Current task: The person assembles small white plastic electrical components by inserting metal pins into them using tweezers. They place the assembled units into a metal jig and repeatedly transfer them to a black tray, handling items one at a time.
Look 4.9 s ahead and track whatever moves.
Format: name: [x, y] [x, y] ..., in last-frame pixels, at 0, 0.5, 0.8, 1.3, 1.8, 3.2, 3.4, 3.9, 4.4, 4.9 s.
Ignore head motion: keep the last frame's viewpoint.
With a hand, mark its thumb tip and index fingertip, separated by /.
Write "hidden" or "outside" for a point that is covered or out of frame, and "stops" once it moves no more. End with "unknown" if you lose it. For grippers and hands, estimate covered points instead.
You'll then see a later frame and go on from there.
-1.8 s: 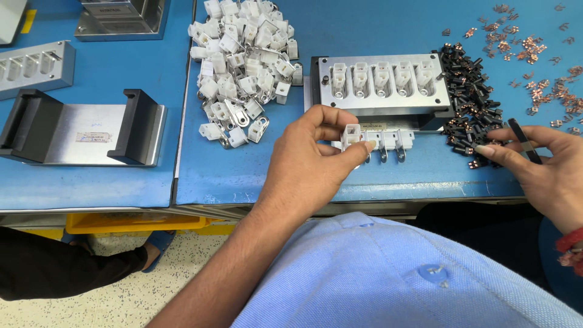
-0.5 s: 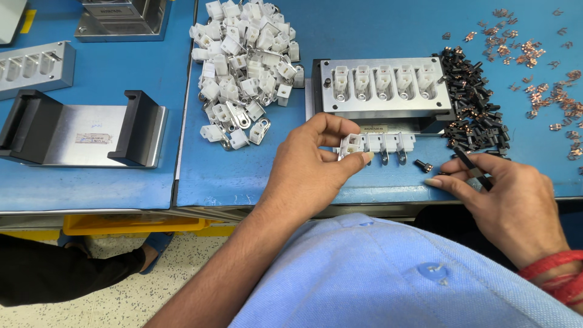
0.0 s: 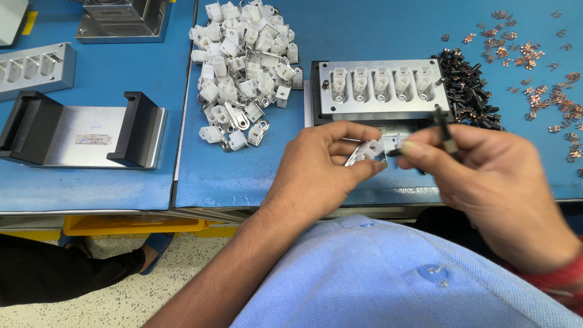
black metal tweezers: [446, 135] [469, 133] [439, 136] [443, 138] [488, 170] [417, 126] [443, 128] [445, 134] [443, 128] [457, 150]
white plastic housing with metal tab: [366, 152] [351, 143] [349, 148] [312, 146] [324, 145] stops
white plastic housing with metal tab: [258, 133] [258, 133] [258, 133] [258, 133] hidden [362, 147] [362, 138] [361, 149] [294, 141] [306, 145]
black pin with copper contact: [394, 152] [356, 141] [357, 146] hidden hidden hidden hidden hidden hidden hidden
black pin with copper contact: [421, 167] [421, 167] [421, 167] [421, 167] [421, 167] [372, 142] [367, 137] [367, 148] hidden hidden
left hand: [380, 168]/[373, 140] [357, 156]/[360, 137] [358, 162]/[359, 141] [322, 158]/[296, 110] [296, 160]/[288, 111] [385, 162]/[376, 136] [372, 152]/[370, 132] [375, 165]/[373, 144] [305, 152]/[290, 124] [306, 161]/[299, 130]
right hand: [417, 154]/[411, 155] [439, 142]/[431, 130] [426, 137]/[423, 125] [436, 142]/[435, 131] [477, 148]/[466, 145] [393, 137]/[389, 141] [421, 142]/[415, 138] [440, 138]/[436, 128] [441, 131]/[442, 120] [453, 143]/[451, 134]

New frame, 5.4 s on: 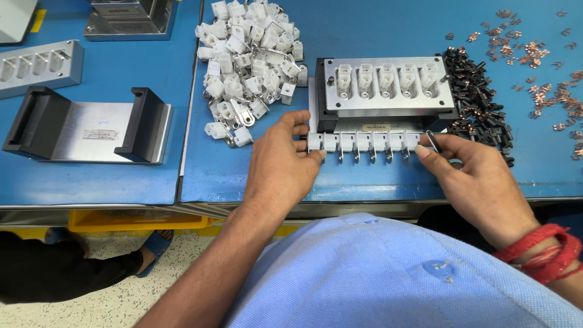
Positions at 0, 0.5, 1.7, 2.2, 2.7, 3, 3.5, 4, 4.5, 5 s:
black metal tweezers: [434, 143] [433, 149] [458, 177] [497, 159] [479, 146] [401, 126] [343, 131] [335, 139] [342, 141] [369, 141]
white plastic housing with metal tab: [242, 137] [242, 137] [249, 142] [270, 150] [335, 145] [336, 158] [299, 161] [290, 160] [296, 154] [291, 147]
black pin with copper contact: hidden hidden hidden hidden [432, 160] [356, 154] hidden hidden hidden hidden
left hand: [319, 154]/[304, 115] [329, 156]/[312, 117] [255, 149]/[253, 129] [276, 161]/[270, 139] [349, 149]/[339, 131] [351, 173]/[353, 140] [320, 174]/[320, 153] [321, 164]/[315, 156] [325, 159]/[324, 153] [318, 142]/[330, 145]
right hand: [424, 152]/[426, 145] [420, 160]/[425, 141] [440, 183]/[448, 157] [457, 160]/[479, 157] [428, 167]/[443, 150] [362, 161]/[375, 144] [323, 173]/[332, 156] [313, 152]/[328, 150] [327, 154]/[339, 151] [350, 155]/[355, 157]

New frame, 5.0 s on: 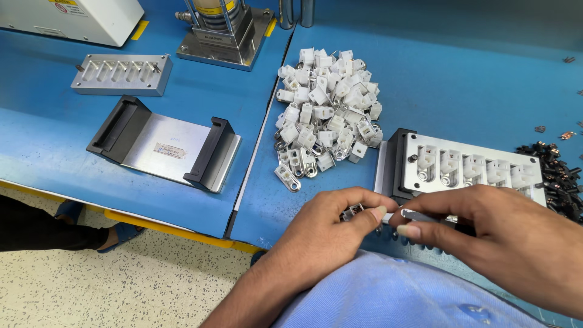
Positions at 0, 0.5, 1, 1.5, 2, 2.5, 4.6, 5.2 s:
black metal tweezers: [433, 221] [441, 218] [436, 217] [535, 95] [490, 112] [448, 138] hidden outside
white plastic housing with metal tab: [353, 212] [356, 214] [356, 212] [351, 202] [355, 148] [343, 158] [323, 204] [346, 196]
black pin with copper contact: hidden [361, 211] [359, 209] [355, 200] [360, 148] [350, 159] hidden hidden
left hand: [382, 214]/[389, 215] [389, 218]/[393, 223] [382, 214]/[383, 222] [386, 206]/[377, 204] [370, 164]/[370, 151] [370, 172]/[369, 152] [343, 203]/[325, 195] [334, 205]/[349, 176]
right hand: [410, 232]/[410, 231] [419, 235]/[410, 236] [409, 236]/[405, 236] [494, 118]/[471, 108] [519, 100]/[503, 91] [443, 144]/[440, 128] unknown

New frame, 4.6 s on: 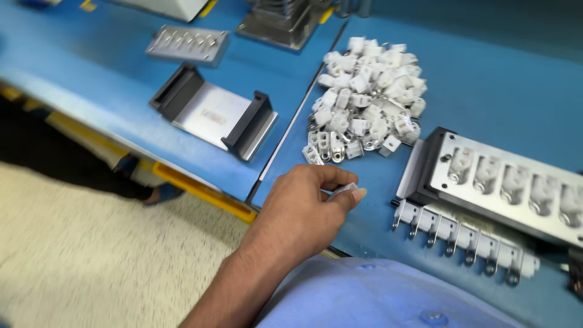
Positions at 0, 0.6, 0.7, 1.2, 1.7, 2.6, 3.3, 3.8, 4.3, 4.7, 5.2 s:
black metal tweezers: hidden outside outside [574, 306] [557, 294] [552, 304] [555, 305] outside outside [517, 263] [496, 249]
white plastic housing with metal tab: [344, 191] [370, 191] [376, 190] [376, 196] [390, 204] [399, 206] stops
white plastic housing with metal tab: [312, 156] [312, 156] [312, 156] [312, 156] [312, 156] [312, 156] [312, 156] [313, 155] [314, 158] [391, 215] [428, 221]
row of white plastic housings: [475, 242] [475, 242] [475, 242] [475, 242] [478, 244] [490, 254] [490, 267] stops
black pin with copper contact: hidden hidden hidden hidden hidden hidden hidden [555, 294] [510, 268] [470, 245] [436, 216]
left hand: [364, 192]/[348, 183] [356, 196]/[377, 172] [360, 197]/[378, 174] [370, 210]/[376, 179] [389, 220]/[391, 181] [392, 222]/[399, 169] [388, 218]/[392, 174] [322, 167]/[307, 132] [328, 170]/[306, 136] [394, 225]/[404, 176] [431, 234]/[434, 213]

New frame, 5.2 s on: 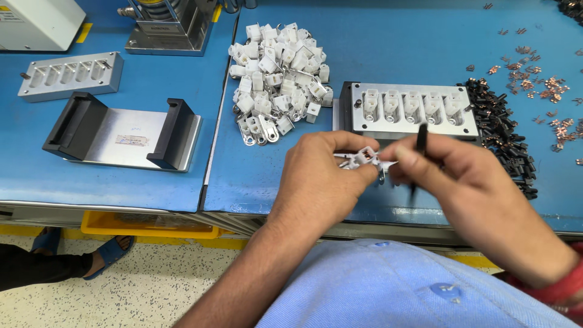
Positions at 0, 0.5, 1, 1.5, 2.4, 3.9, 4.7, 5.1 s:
black metal tweezers: [418, 162] [445, 157] [464, 169] [489, 166] [485, 166] [488, 174] [480, 171] [479, 170]
white plastic housing with metal tab: [371, 163] [371, 163] [371, 163] [371, 163] [383, 162] [380, 163] stops
white plastic housing with metal tab: [355, 162] [355, 162] [355, 162] [355, 162] [367, 161] [363, 162] stops
white plastic housing with metal tab: [339, 161] [339, 161] [339, 161] [339, 161] [351, 160] [348, 161] stops
white plastic housing with metal tab: [362, 159] [360, 168] [312, 157] [324, 159] [336, 159] [331, 160] stops
white plastic housing with metal tab: [451, 168] [451, 168] [451, 168] [451, 168] [465, 167] [461, 169] stops
row of white plastic housings: [410, 166] [410, 166] [410, 166] [410, 166] [424, 168] [422, 166] stops
black pin with copper contact: [368, 155] [366, 167] hidden hidden hidden hidden hidden hidden
left hand: [369, 170]/[367, 154] [371, 181]/[371, 162] [316, 167]/[311, 138] [321, 168]/[318, 141] [331, 170]/[330, 137] [326, 174]/[319, 142] [320, 177]/[319, 149] [316, 173]/[318, 136]
right hand: [404, 158]/[387, 160] [436, 159]/[429, 147] [455, 176]/[450, 165] [478, 174]/[477, 189] [478, 174]/[465, 188] [480, 182]/[462, 191] [474, 178]/[457, 190] [474, 177]/[456, 189]

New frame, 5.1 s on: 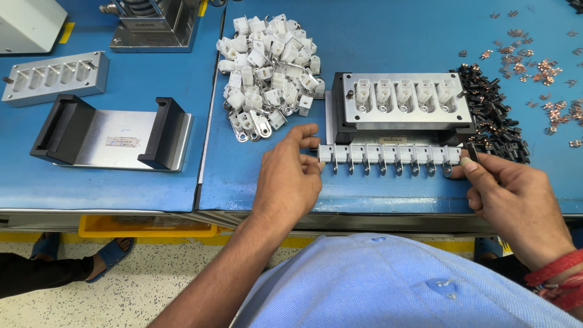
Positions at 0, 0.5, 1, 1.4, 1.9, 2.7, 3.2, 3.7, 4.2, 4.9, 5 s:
black metal tweezers: [474, 157] [473, 156] [480, 164] [478, 184] [493, 168] [429, 184] [502, 246] [529, 185] [467, 161] [511, 168] [516, 161]
metal jig plate filled with housings: [406, 100] [406, 100] [406, 100] [389, 104] [126, 108] [100, 125] stops
empty five-slot metal jig plate: [55, 77] [55, 77] [55, 77] [55, 77] [55, 77] [49, 76] [59, 50] [389, 103] [389, 110] [404, 102] [404, 102]
white plastic housing with metal tab: [453, 156] [453, 156] [453, 157] [453, 156] [453, 156] [453, 156] [453, 156] [453, 156] [447, 159] [474, 173] [476, 167]
left hand: [311, 166]/[312, 130] [307, 165]/[313, 131] [354, 155]/[356, 143] [392, 110]/[394, 113] [127, 121]/[127, 116] [41, 59]/[48, 61] [106, 86]/[119, 27] [389, 141]/[418, 61] [396, 141]/[411, 69] [321, 174]/[321, 143] [317, 174]/[319, 148]
right hand: [469, 164]/[452, 176] [468, 163]/[450, 176] [472, 172]/[453, 175] [472, 176]/[453, 164] [484, 175]/[471, 161] [416, 189]/[409, 176] [484, 253]/[476, 233] [512, 189]/[499, 176] [441, 180]/[450, 157] [470, 187]/[488, 163] [479, 184]/[493, 162]

